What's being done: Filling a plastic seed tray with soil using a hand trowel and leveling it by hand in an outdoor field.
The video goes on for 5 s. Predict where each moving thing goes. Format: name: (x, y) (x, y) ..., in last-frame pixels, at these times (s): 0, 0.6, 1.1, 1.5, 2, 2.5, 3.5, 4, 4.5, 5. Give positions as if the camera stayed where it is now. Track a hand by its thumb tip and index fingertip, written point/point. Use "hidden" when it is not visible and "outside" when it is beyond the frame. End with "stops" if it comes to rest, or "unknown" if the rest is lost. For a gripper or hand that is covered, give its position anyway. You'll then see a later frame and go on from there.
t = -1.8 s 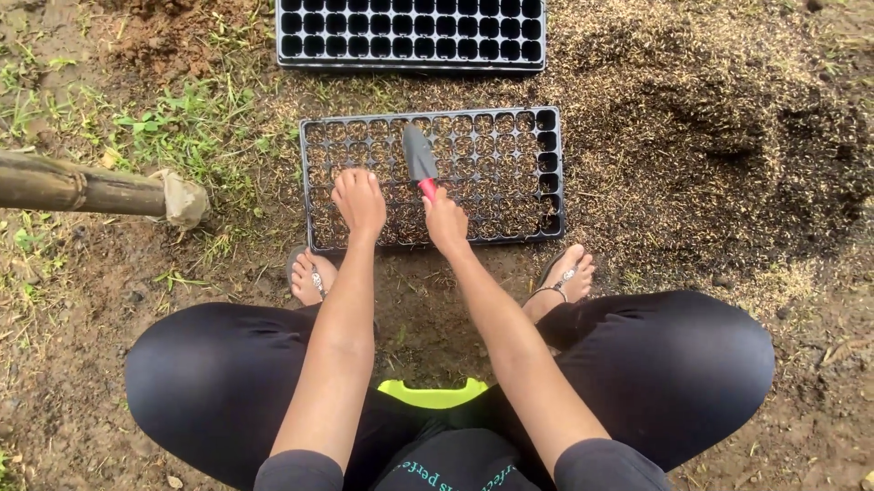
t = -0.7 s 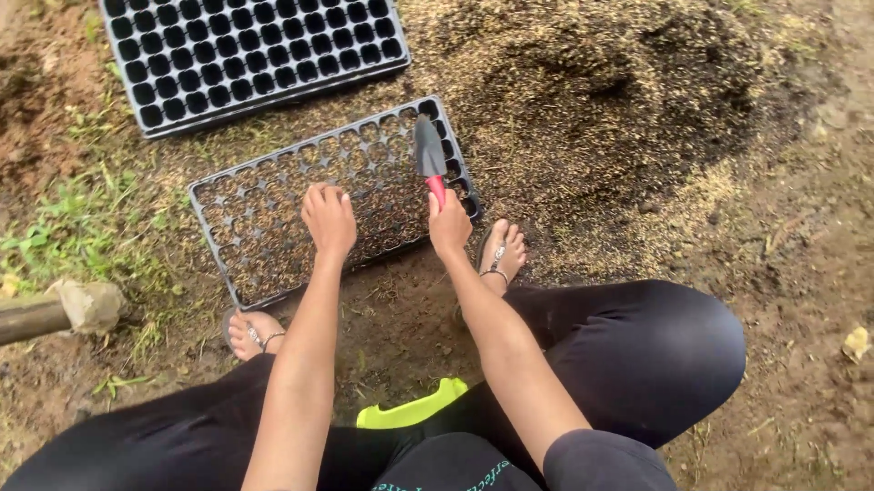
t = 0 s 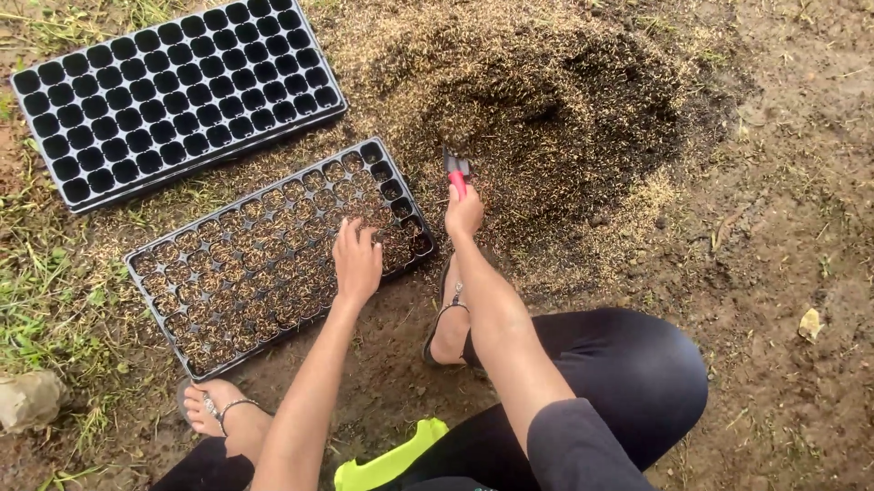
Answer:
hand trowel with red handle: (455, 166) (447, 153) (434, 158) (438, 169) (417, 193) (411, 178) (387, 173) (376, 183) (350, 186) (375, 177)
left hand: (377, 246)/(373, 232) (362, 254)/(359, 241) (388, 231)/(385, 203) (378, 248)/(372, 219) (360, 283)/(329, 232) (345, 305)/(316, 244) (344, 303)/(306, 241) stops
right hand: (451, 187)/(455, 191) (438, 171)/(431, 182) (425, 177)/(432, 182) (423, 192)/(428, 201) (410, 218)/(420, 222) (413, 204)/(424, 202) (401, 194)/(410, 186) (392, 203)/(400, 194) (367, 204)/(375, 194) (388, 200)/(398, 190)

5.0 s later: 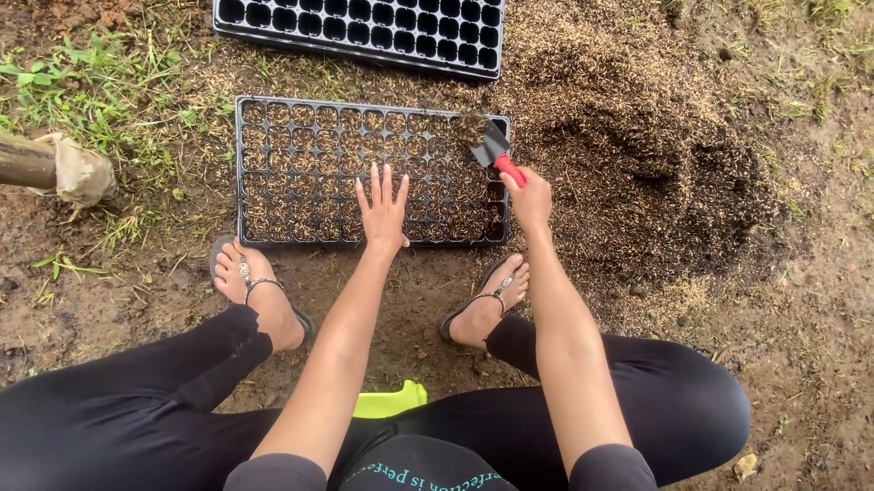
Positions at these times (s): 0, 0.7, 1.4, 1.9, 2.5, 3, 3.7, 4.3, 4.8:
hand trowel with red handle: (497, 153) (526, 165) (499, 159) (511, 163) (504, 139) (505, 153) (507, 158) (531, 178) (574, 273)
left hand: (407, 246)/(405, 177) (407, 247)/(404, 178) (408, 248)/(404, 178) (406, 248)/(405, 177) (407, 248)/(406, 177) (406, 248)/(405, 178) (407, 249)/(404, 179) (413, 247)/(436, 184) (485, 234)/(507, 194)
right hand: (497, 179)/(507, 175) (524, 199)/(537, 196) (498, 190)/(509, 185) (502, 194)/(517, 185) (512, 168)/(520, 149) (521, 178)/(522, 160) (505, 190)/(518, 175) (515, 201)/(517, 207) (551, 268)/(547, 275)

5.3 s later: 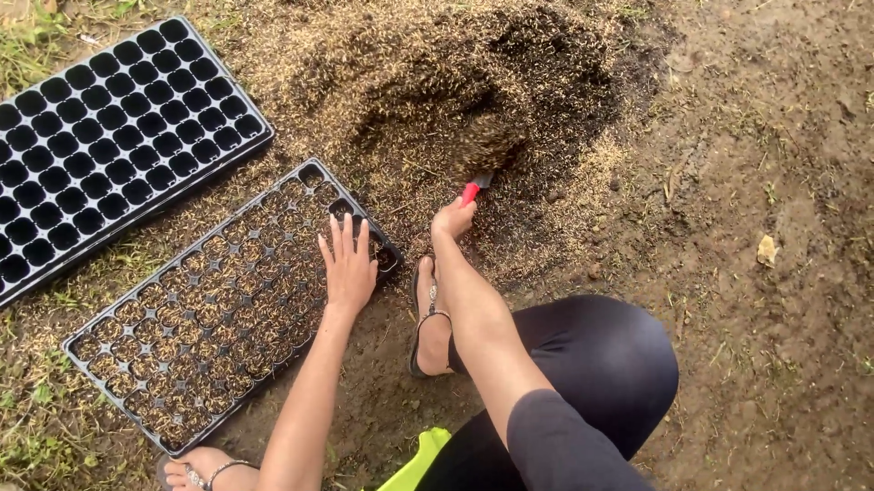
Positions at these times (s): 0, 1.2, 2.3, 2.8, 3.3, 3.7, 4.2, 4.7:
hand trowel with red handle: (479, 181) (381, 203) (380, 218) (367, 225) (397, 227) (379, 225) (383, 241) (392, 247)
left hand: (375, 264)/(365, 221) (336, 280)/(315, 251) (349, 278)/(332, 254) (374, 236)/(375, 240) (382, 224)/(387, 221) (350, 255)/(347, 235) (353, 282)/(332, 253) (386, 289)/(373, 256)
right hand: (461, 197)/(464, 198) (394, 233)/(392, 226) (401, 246)/(399, 236) (386, 250)/(383, 239) (399, 252)/(406, 242) (396, 254)/(400, 242) (398, 268)/(405, 256) (407, 276)/(413, 261)

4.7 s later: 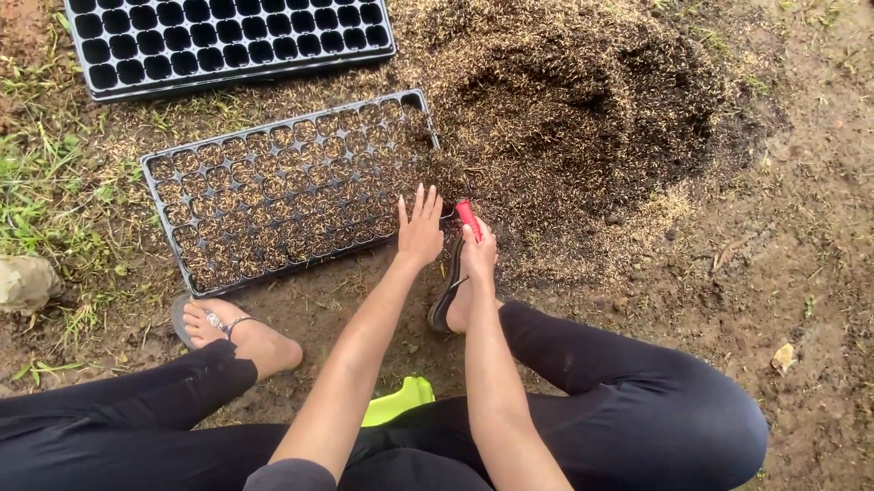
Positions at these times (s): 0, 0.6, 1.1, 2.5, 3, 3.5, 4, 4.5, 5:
hand trowel with red handle: (459, 195) (463, 199) (460, 198) (466, 202) (468, 201) (460, 189) (448, 155) (439, 136) (432, 120)
left hand: (440, 229)/(440, 195) (432, 210)/(428, 166) (434, 219)/(438, 179) (444, 213)/(427, 182) (446, 229)/(441, 199) (441, 200)/(425, 169) (428, 169)/(412, 136) (428, 150)/(406, 119) (422, 130)/(404, 102)
right hand: (462, 226)/(470, 216) (467, 232)/(474, 220) (463, 232)/(474, 221) (461, 240)/(474, 229) (466, 237)/(478, 228) (458, 225)/(467, 220) (447, 193)/(454, 186) (438, 173)/(450, 167) (431, 158)/(444, 151)

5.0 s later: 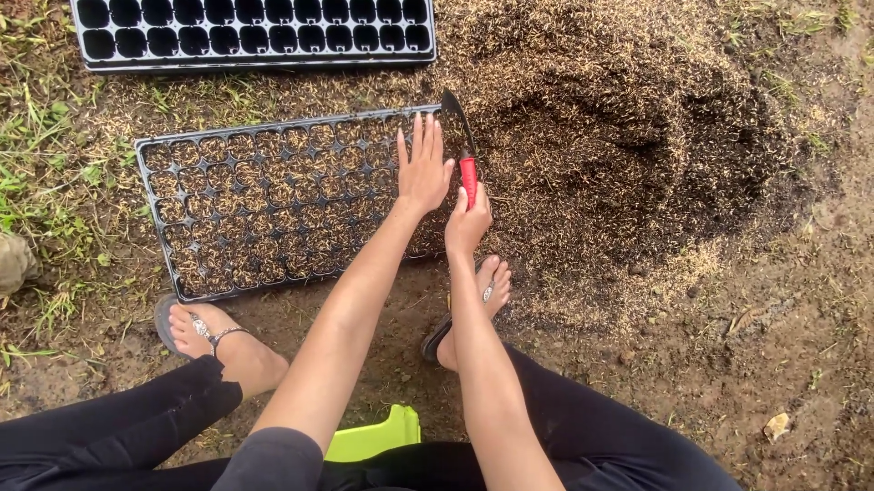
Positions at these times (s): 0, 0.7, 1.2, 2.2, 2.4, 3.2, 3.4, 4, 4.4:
hand trowel with red handle: (467, 147) (469, 168) (467, 144) (476, 187) (472, 180) (473, 152) (475, 170) (494, 197) (463, 181)
left hand: (454, 158)/(439, 124) (455, 182)/(443, 147) (450, 157)/(443, 124) (457, 201)/(444, 167) (460, 200)/(449, 164) (446, 157)/(444, 127) (442, 170)/(443, 141) (429, 229)/(426, 197) (423, 235)/(419, 200)
right hand: (459, 190)/(473, 183) (461, 208)/(475, 204) (462, 186)/(476, 179) (473, 226)/(488, 219) (471, 219)/(485, 212) (475, 194)/(489, 184) (475, 212)/(490, 202) (495, 241)/(485, 240) (468, 219)/(469, 218)

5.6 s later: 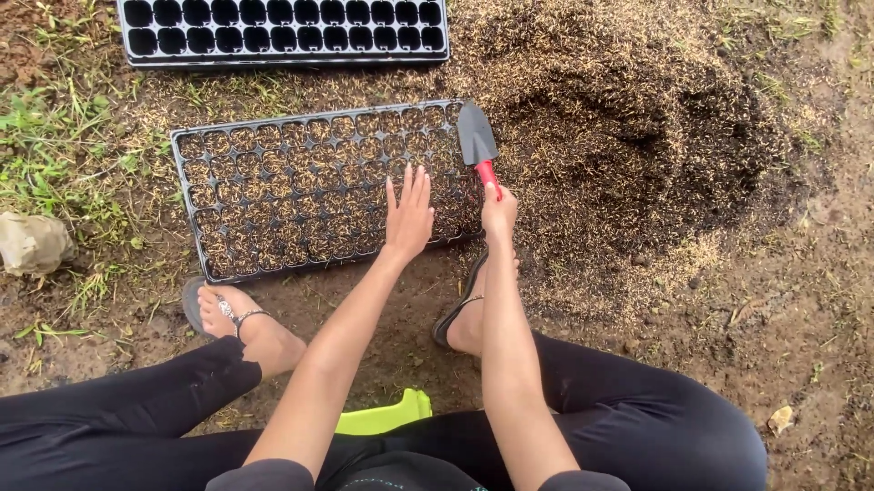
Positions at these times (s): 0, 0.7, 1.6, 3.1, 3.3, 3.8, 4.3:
hand trowel with red handle: (479, 151) (481, 209) (488, 213) (478, 179) (472, 157) (486, 136) (396, 150)
left hand: (432, 208)/(429, 176) (434, 220)/(432, 187) (439, 222)/(441, 190) (364, 230)/(352, 196) (358, 237)/(348, 201) (373, 237)/(364, 202) (372, 238)/(355, 206)
right hand: (489, 188)/(488, 190) (493, 246)/(492, 245) (490, 230)/(506, 240) (484, 199)/(498, 202) (471, 182)/(489, 190) (482, 160)/(497, 177) (405, 172)/(426, 183)

